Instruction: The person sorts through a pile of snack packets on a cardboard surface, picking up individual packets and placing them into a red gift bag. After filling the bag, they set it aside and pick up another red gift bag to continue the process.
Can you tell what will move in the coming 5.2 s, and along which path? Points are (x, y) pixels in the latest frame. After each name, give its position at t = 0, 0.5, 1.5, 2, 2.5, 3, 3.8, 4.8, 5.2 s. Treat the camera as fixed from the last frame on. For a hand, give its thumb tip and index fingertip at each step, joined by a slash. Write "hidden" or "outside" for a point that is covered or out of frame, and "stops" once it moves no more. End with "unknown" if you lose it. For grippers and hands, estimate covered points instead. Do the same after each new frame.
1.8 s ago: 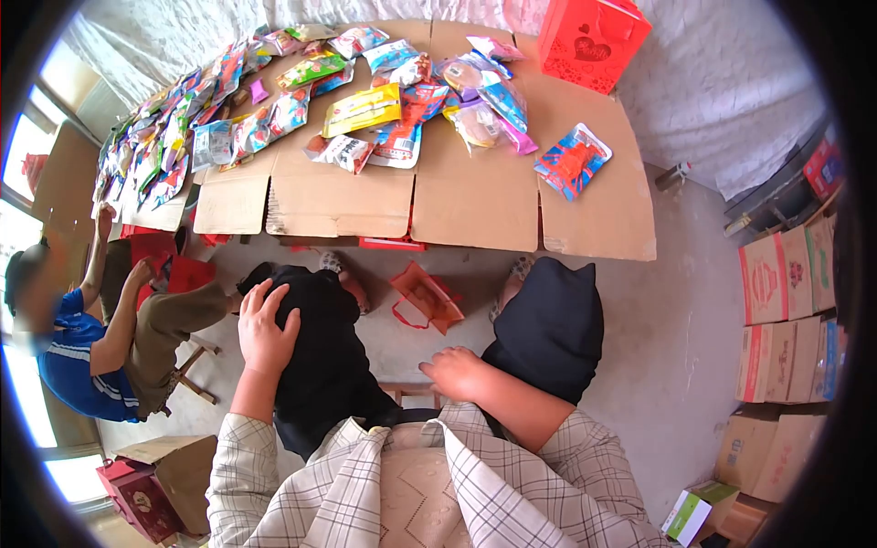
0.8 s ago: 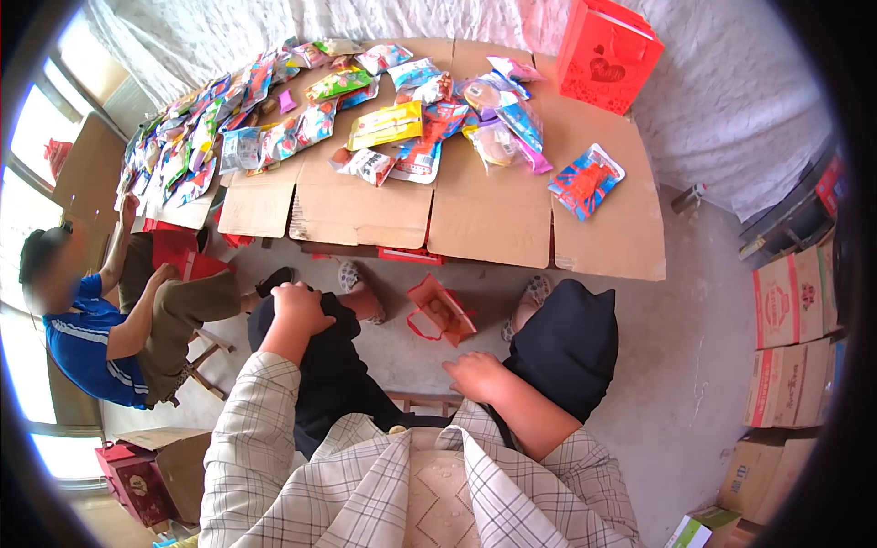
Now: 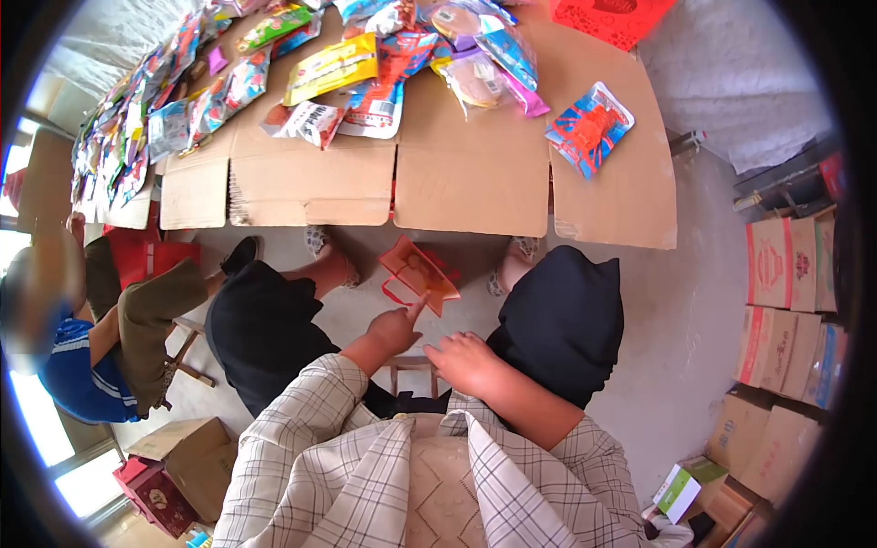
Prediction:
red paper gift bag: (419, 274) (419, 285) (395, 331) (394, 337) (388, 336) (389, 337) (389, 344) (385, 340) (396, 341)
left hand: (416, 339)/(425, 293) (408, 313)/(407, 312) (405, 372)/(399, 360) (384, 360)/(383, 352) (399, 358)/(397, 348) (394, 349)/(399, 344) (394, 357)/(401, 354) (387, 363)/(395, 359) (384, 365)/(393, 360)
right hand: (438, 372)/(431, 351) (434, 371)/(427, 355) (416, 373)/(419, 367) (412, 370)/(419, 365) (407, 371)/(413, 363) (409, 371)/(414, 363) (416, 367)/(422, 363) (405, 367)/(406, 354) (305, 223)/(278, 172)

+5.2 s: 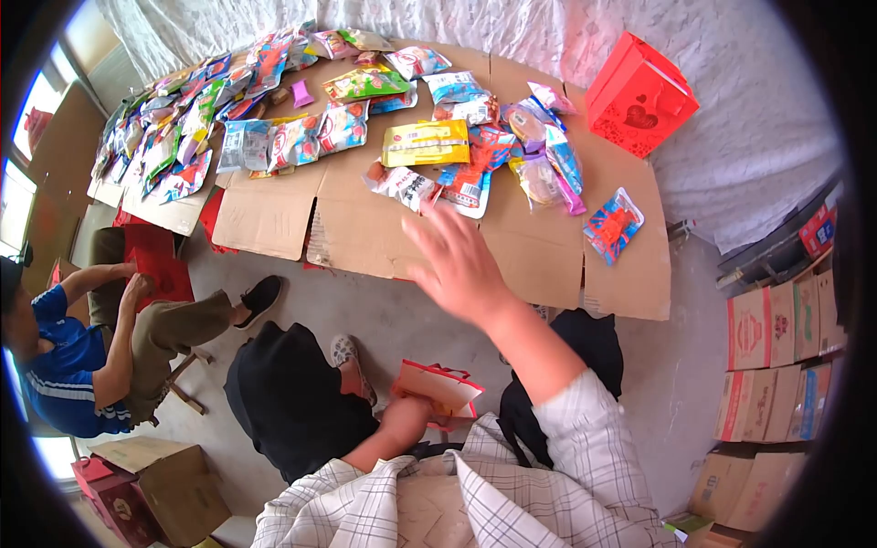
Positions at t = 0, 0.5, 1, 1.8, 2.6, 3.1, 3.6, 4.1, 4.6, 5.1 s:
red paper gift bag: (436, 392) (441, 383) (442, 384) (453, 384) (455, 387) (467, 378) (468, 378) (453, 392) (451, 383) (444, 388)
white and dark red snack packet: (404, 186) (432, 252) (453, 385) (453, 385) (453, 385) (453, 385) (453, 385) hidden hidden hidden
clear yellow-edged pastry packet: (536, 181) (536, 181) (536, 181) (527, 191) (448, 370) (448, 370) (448, 370) hidden hidden hidden
blue and red snack packet: (612, 226) (612, 226) (612, 226) (612, 226) (612, 226) (612, 226) (620, 232) (450, 368) hidden hidden
left hand: (423, 413)/(429, 409) (422, 411)/(423, 411) (428, 412)/(430, 413) (432, 412)/(433, 412) (432, 414)/(436, 411) (443, 412)/(450, 403) (445, 412)/(446, 408) (442, 415)/(442, 412) (434, 417)/(436, 416) (431, 417)/(432, 417)
right hand: (415, 276)/(409, 227) (446, 275)/(442, 247) (470, 369)/(467, 349) (539, 220)/(548, 191) (508, 356)/(504, 347) (609, 264)/(618, 253) (620, 228)/(644, 207) (482, 380)/(473, 354) (474, 412)/(470, 412) (463, 307)/(458, 293)

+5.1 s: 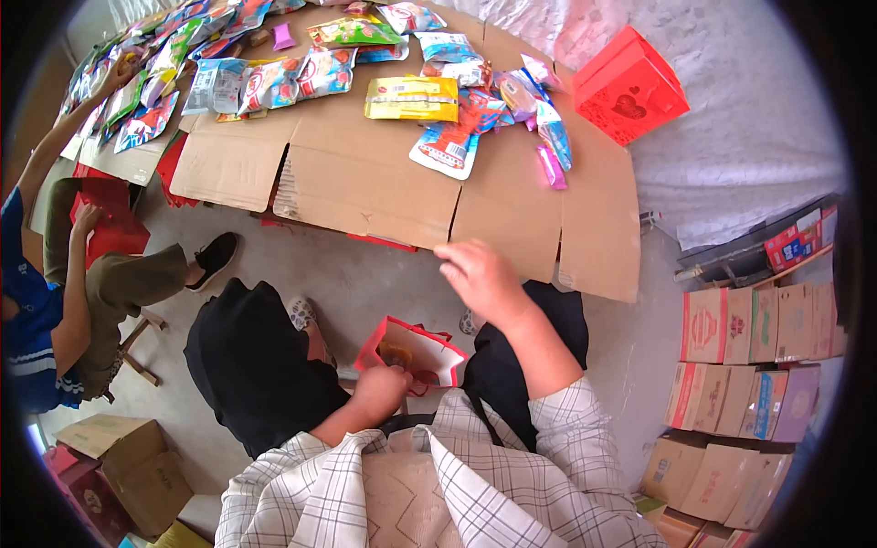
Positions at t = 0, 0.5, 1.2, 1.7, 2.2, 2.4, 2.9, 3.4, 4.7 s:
red paper gift bag: (411, 356) (406, 350) (411, 349) (415, 350) (411, 347) (419, 349) (432, 349) (433, 347) (433, 354)
large yellow snack packet: (411, 99) (408, 98) (381, 95) (376, 95) (372, 91) (414, 131) (483, 313) (445, 346) (412, 358)
left hand: (398, 388)/(399, 387) (394, 388)/(402, 381) (398, 387)/(406, 381) (403, 387)/(410, 380) (401, 386)/(406, 380) (403, 385)/(406, 380) (407, 386)/(412, 379) (414, 384)/(418, 377) (405, 392)/(408, 389)
right hand: (444, 271)/(439, 256) (440, 103)/(430, 89) (424, 130)/(431, 88) (438, 129)/(434, 97) (412, 101)/(405, 94) (460, 129)/(456, 121) (521, 324)/(515, 321) (479, 360)/(476, 345) (436, 379)/(437, 379)

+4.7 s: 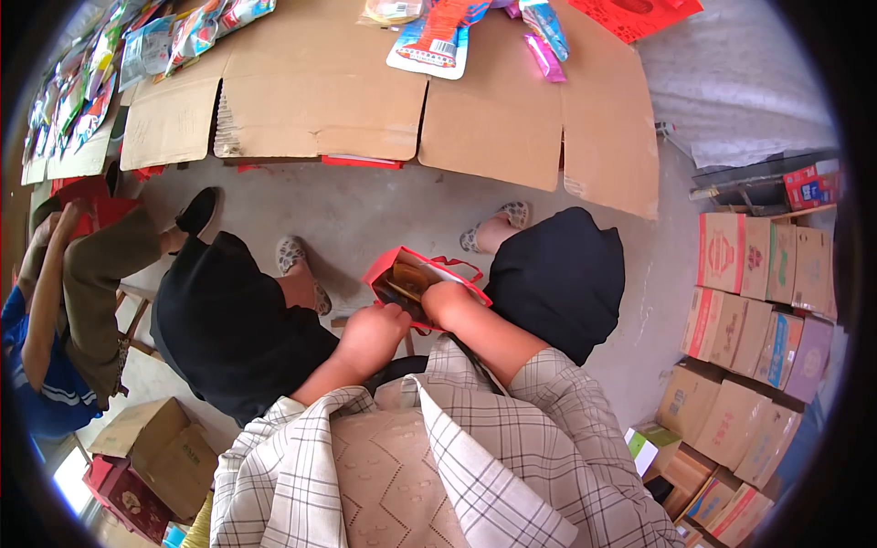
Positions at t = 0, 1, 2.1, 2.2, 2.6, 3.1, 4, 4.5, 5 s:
red paper gift bag: (422, 285) (422, 281) (402, 298) (404, 299) (444, 308) (678, 145) (652, 52) (653, 54) (635, 52)
large yellow snack packet: (403, 289) hidden (390, 302) (390, 302) hidden hidden hidden hidden hidden
left hand: (394, 332)/(397, 328) (393, 327)/(400, 324) (392, 325)/(382, 328) (392, 327)/(383, 330) (402, 350)/(416, 333) (391, 346)/(400, 325) (387, 341)/(392, 332) (396, 346)/(399, 334) (406, 347)/(409, 332)
right hand: (434, 311)/(435, 311) (403, 308)/(413, 312) (427, 322)/(427, 320) (429, 322)/(428, 321) (477, 335)/(478, 336) (772, 197)/(775, 181) (643, 119)/(654, 95) (648, 96)/(668, 91) (648, 99)/(663, 96)

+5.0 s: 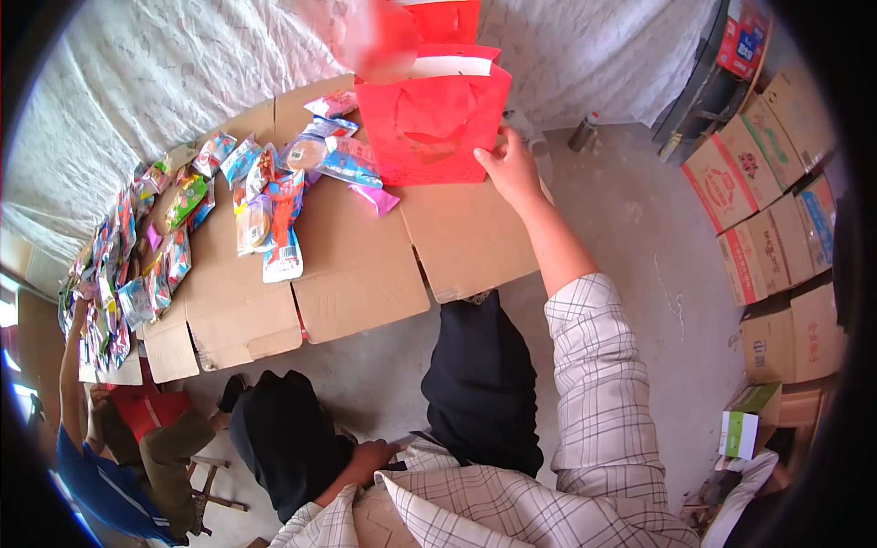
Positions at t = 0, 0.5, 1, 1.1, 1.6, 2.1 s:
red paper gift bag: (432, 123) (430, 125) (437, 139) (436, 155) (428, 172) (431, 146)
right hand: (481, 150)/(501, 128) (501, 111)/(514, 73) (472, 101)/(472, 80) (455, 102)/(450, 83) (472, 125)/(477, 124) (468, 121)/(465, 106)

